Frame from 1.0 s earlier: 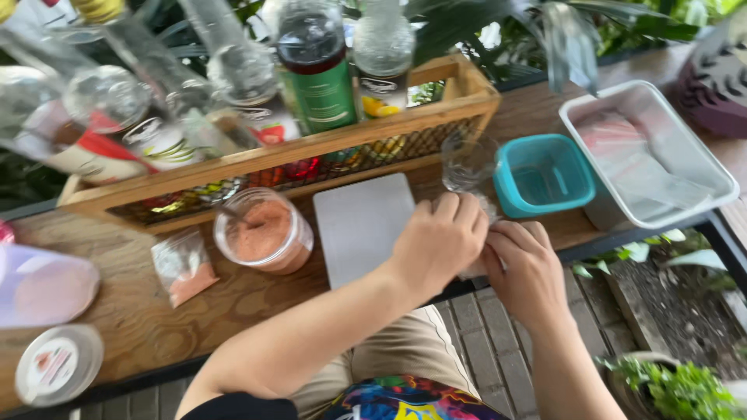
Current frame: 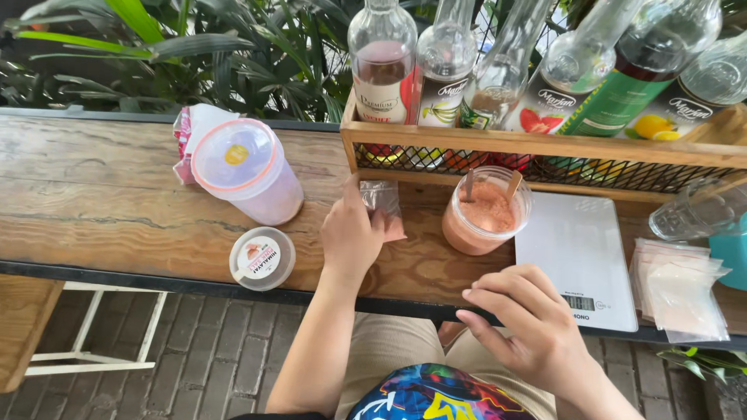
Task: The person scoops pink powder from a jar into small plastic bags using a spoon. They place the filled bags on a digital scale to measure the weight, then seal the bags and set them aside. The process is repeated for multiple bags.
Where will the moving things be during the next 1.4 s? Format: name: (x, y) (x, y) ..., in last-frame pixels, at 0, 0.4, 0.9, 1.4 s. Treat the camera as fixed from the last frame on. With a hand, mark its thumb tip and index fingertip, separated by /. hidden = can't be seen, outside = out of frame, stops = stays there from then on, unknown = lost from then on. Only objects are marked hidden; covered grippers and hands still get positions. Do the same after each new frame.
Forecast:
small zip bag of pink powder: (383, 211) (472, 264) (600, 262) (598, 248)
left hand: (377, 212)/(357, 177) (478, 282)/(474, 240) (589, 254)/(597, 215) (556, 307)/(564, 291)
right hand: (461, 313)/(468, 297) (501, 314)/(527, 256) (605, 253)/(609, 249) (649, 279)/(663, 276)

